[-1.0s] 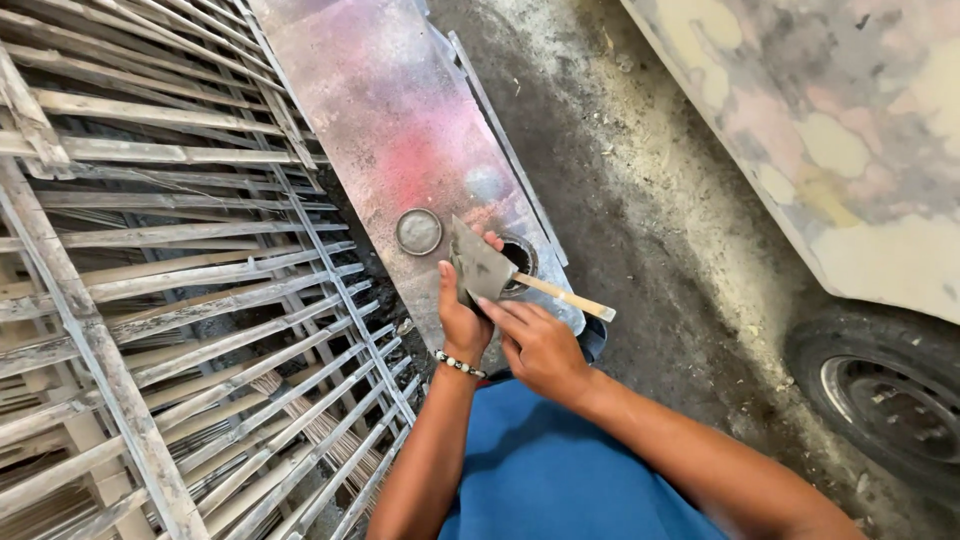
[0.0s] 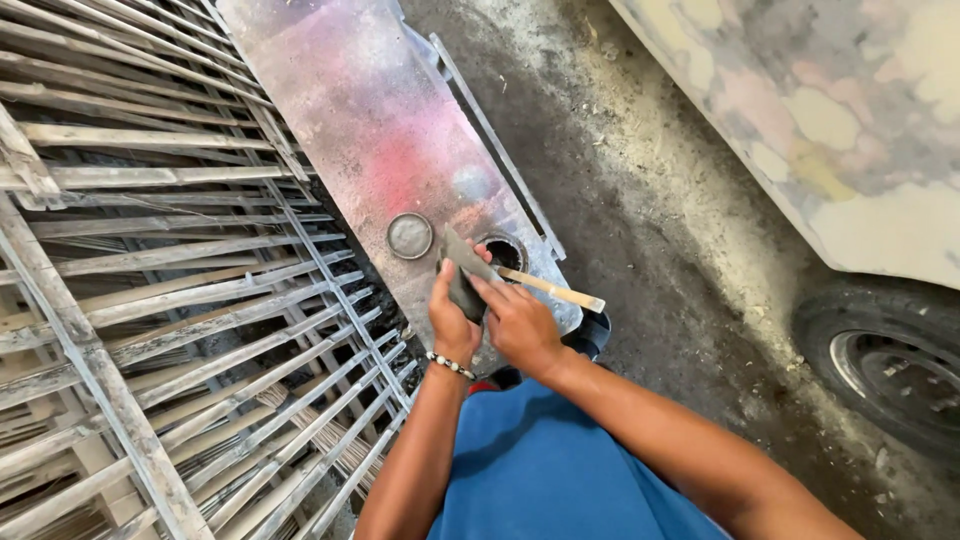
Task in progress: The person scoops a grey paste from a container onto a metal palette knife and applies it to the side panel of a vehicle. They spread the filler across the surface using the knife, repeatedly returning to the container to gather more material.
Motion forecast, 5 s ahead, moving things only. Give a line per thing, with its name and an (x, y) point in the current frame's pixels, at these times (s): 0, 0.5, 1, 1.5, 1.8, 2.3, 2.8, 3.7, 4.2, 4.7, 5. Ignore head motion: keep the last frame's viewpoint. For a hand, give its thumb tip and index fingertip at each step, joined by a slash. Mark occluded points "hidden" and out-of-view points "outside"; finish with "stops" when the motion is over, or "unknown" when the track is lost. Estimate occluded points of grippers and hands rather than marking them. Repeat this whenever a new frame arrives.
left hand: (445, 263)/(469, 243) (439, 261)/(474, 242) (439, 265)/(480, 248) (451, 267)/(478, 247) (451, 271)/(474, 259) (441, 277)/(454, 229) (444, 277)/(466, 234) (447, 280)/(474, 246) (453, 280)/(474, 246) (457, 289)/(476, 253) (444, 284)/(465, 245)
right hand: (491, 313)/(472, 280) (488, 310)/(469, 275) (493, 307)/(474, 272) (485, 290)/(470, 259) (492, 281)/(480, 247) (503, 336)/(484, 301) (499, 326)/(482, 290) (500, 316)/(484, 278) (498, 305)/(486, 271) (498, 301)/(486, 269) (507, 305)/(493, 273)

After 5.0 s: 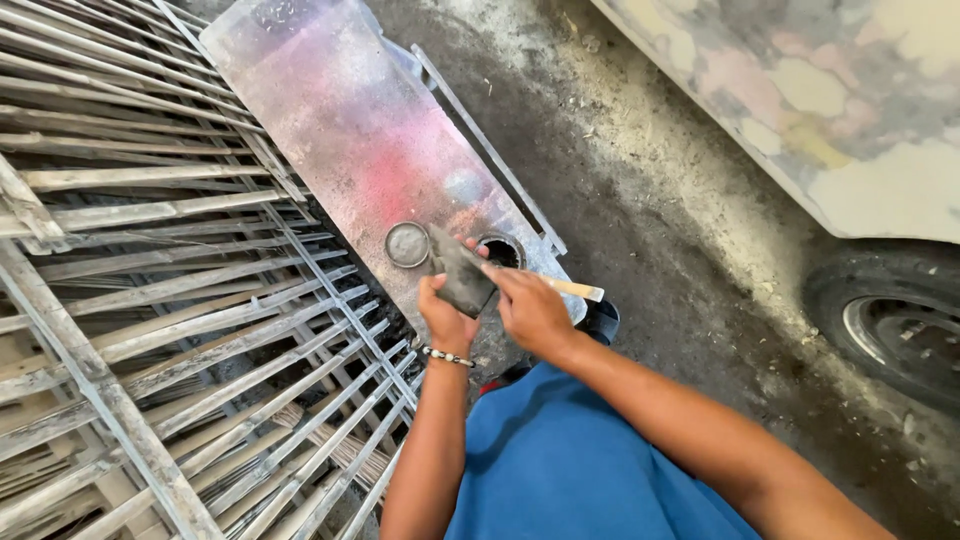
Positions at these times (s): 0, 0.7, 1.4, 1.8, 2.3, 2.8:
left hand: (439, 275)/(458, 235) (459, 273)/(468, 236) (437, 274)/(467, 241) (440, 277)/(469, 245) (436, 278)/(466, 248) (444, 282)/(478, 257)
right hand: (503, 291)/(486, 261) (503, 306)/(487, 273) (503, 326)/(483, 289) (500, 299)/(483, 265) (518, 296)/(506, 271) (515, 302)/(506, 280)

